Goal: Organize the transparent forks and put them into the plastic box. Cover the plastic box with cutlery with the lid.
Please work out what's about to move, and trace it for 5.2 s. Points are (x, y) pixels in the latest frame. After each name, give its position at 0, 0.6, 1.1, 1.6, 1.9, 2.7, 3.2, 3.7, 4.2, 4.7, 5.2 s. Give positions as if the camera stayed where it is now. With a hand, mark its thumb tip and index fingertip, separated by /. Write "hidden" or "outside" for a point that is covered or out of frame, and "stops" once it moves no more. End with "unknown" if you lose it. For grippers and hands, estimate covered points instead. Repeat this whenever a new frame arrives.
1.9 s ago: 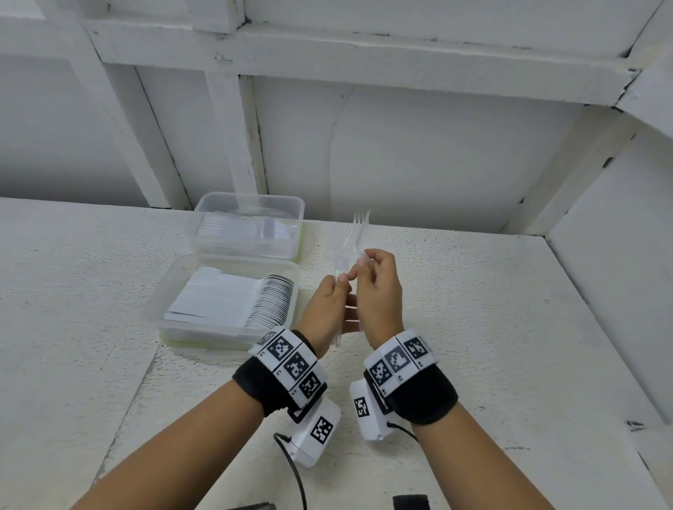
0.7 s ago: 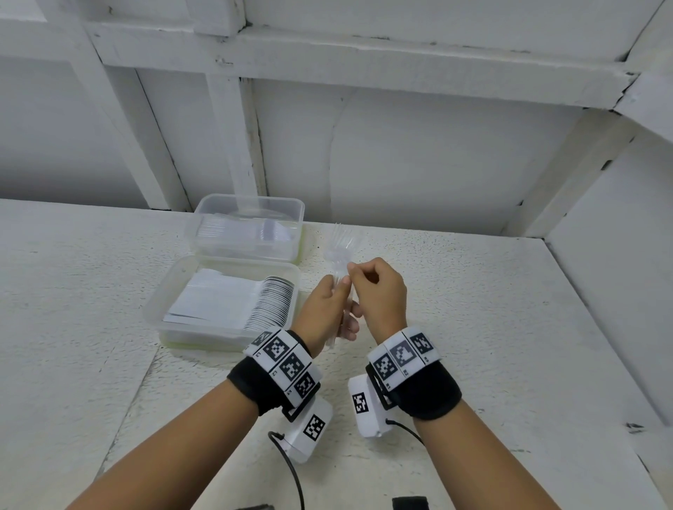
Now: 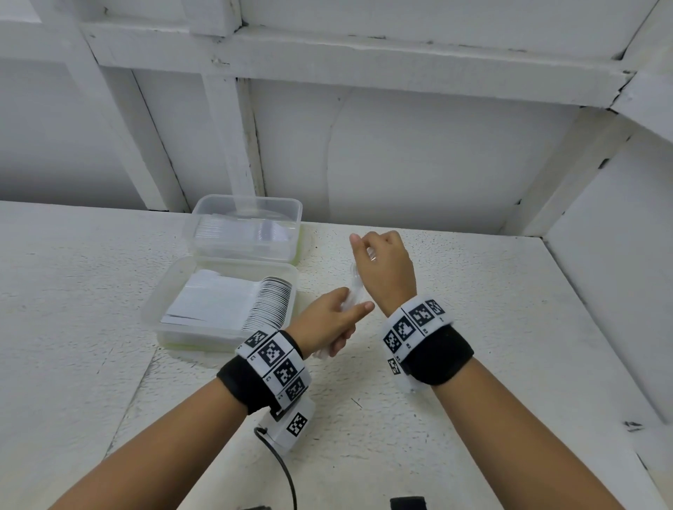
bunch of transparent forks: (353, 292) (331, 274) (274, 255) (235, 189) (238, 205) (244, 214) (245, 217) (246, 220) (246, 222) hidden hidden
left hand: (374, 301)/(350, 310) (330, 288)/(308, 297) (273, 272)/(243, 268) (193, 204)/(201, 207) (214, 215)/(219, 217) (227, 216)/(237, 218) (224, 214)/(232, 218) (226, 217)/(228, 215) (226, 213)/(232, 211) (195, 203)/(200, 203) (167, 268)/(172, 268)
right hand: (356, 234)/(358, 245) (344, 241)/(349, 258) (293, 250)/(282, 237) (282, 185)/(274, 184) (274, 201)/(265, 198) (268, 205)/(260, 202) (271, 214)/(264, 213) (271, 211)/(270, 222) (270, 212)/(268, 219) (279, 197)/(280, 207) (292, 287)/(300, 268)

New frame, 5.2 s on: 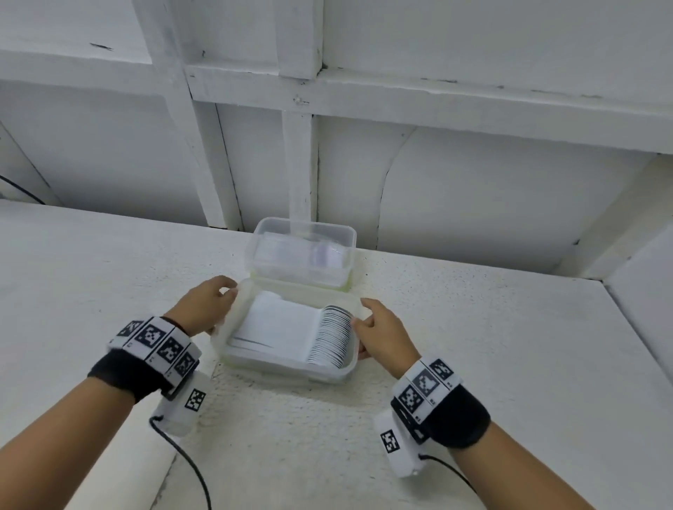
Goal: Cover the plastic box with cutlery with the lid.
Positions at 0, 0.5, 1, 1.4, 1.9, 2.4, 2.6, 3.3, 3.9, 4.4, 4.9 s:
plastic box of white cutlery: (289, 331) (439, 364) (459, 379) (464, 388) stops
clear green-rimmed lid: (286, 363) (286, 363) (286, 363) (298, 357) (395, 379) (488, 384) (482, 384) (481, 381) (475, 378) stops
left hand: (235, 288)/(237, 287) (378, 324)/(373, 307) (368, 351)/(370, 338) (294, 378)/(307, 360) (338, 293)/(338, 260) (398, 327)/(398, 322) (400, 328)/(395, 323) (403, 330)/(390, 341) (407, 339)/(391, 322) (403, 341)/(391, 331) (468, 432)/(462, 353)
right hand: (351, 316)/(357, 296) (515, 354)/(514, 337) (521, 374)/(526, 350) (390, 376)/(384, 341) (422, 345)/(422, 334) (546, 352)/(547, 343) (535, 360)/(537, 353) (535, 362)/(544, 363) (537, 361)/(537, 363) (539, 362)/(536, 364) (467, 349)/(464, 321)

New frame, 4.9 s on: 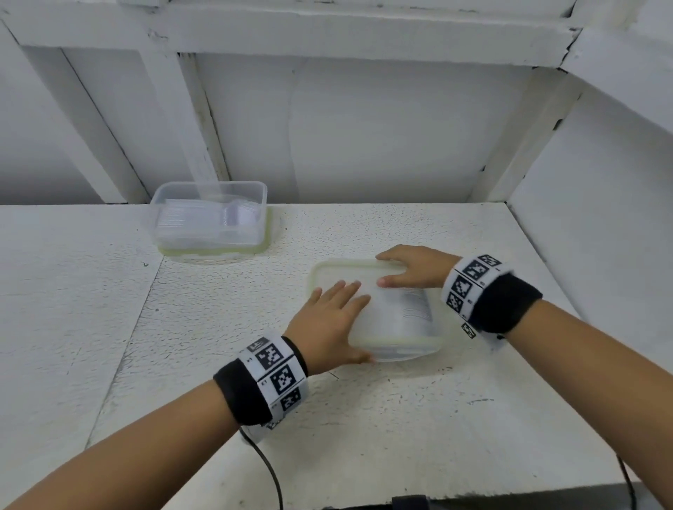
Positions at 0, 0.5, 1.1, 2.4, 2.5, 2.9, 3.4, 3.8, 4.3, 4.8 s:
plastic box of transparent forks: (210, 217) (210, 217) (210, 217) (206, 297) (207, 299) stops
clear green-rimmed lid: (213, 246) (213, 246) (213, 246) (213, 246) (213, 246) (213, 246) (212, 227) (202, 189) (184, 259) (199, 287)
left hand: (376, 353)/(369, 286) (375, 346)/(369, 288) (183, 236)/(189, 235) (136, 296)/(136, 302) (136, 302)/(136, 307) (133, 218)/(138, 227) (152, 233)/(157, 230) (130, 194)/(138, 185) (102, 259)/(112, 253) (126, 264)/(137, 260)
right hand: (376, 281)/(376, 256) (374, 281)/(377, 270) (282, 202)/(283, 203) (256, 286)/(266, 283) (256, 289)/(267, 286) (266, 214)/(275, 214) (265, 220)/(265, 215) (279, 193)/(269, 176) (289, 261)/(261, 261) (257, 259)/(261, 247)

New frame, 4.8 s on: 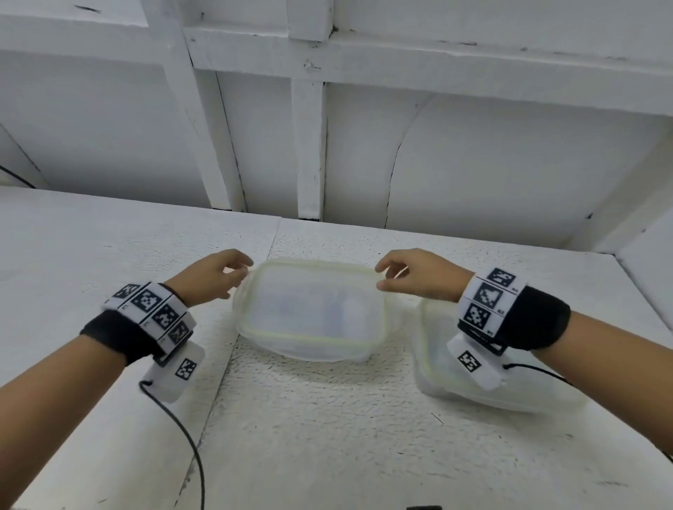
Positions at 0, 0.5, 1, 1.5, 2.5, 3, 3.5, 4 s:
left hand: (246, 271)/(255, 268) (261, 268)/(265, 265) (260, 260)/(263, 258) (260, 261)/(263, 262) (261, 267)/(265, 264) (257, 271)/(241, 279) (258, 277)/(254, 284) (299, 336)/(307, 284)
right hand: (375, 284)/(374, 272) (379, 291)/(378, 288) (380, 288)/(379, 285) (378, 288)/(379, 288) (378, 290)/(379, 287) (377, 289)/(392, 295) (376, 305)/(382, 304) (341, 274)/(353, 261)

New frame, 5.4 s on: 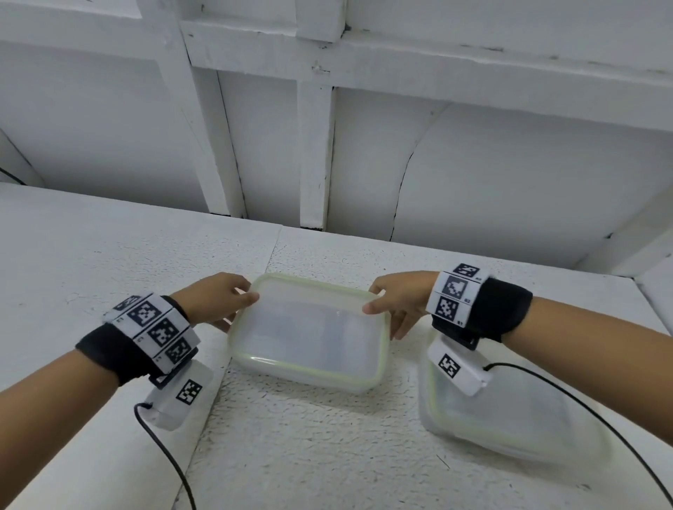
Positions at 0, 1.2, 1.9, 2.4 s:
plastic box of white cutlery: (507, 407) (507, 407) (491, 391) (357, 344)
plastic box of transparent forks: (310, 335) (326, 254) stops
clear green-rimmed lid: (511, 397) (511, 397) (495, 382) (358, 334)
clear green-rimmed lid: (310, 328) (326, 240) stops
left hand: (256, 294)/(253, 296) (290, 217)/(293, 220) (422, 333)/(418, 334) (295, 311)/(296, 291)
right hand: (365, 312)/(373, 309) (424, 257)/(423, 258) (567, 367)/(556, 361) (430, 316)/(428, 311)

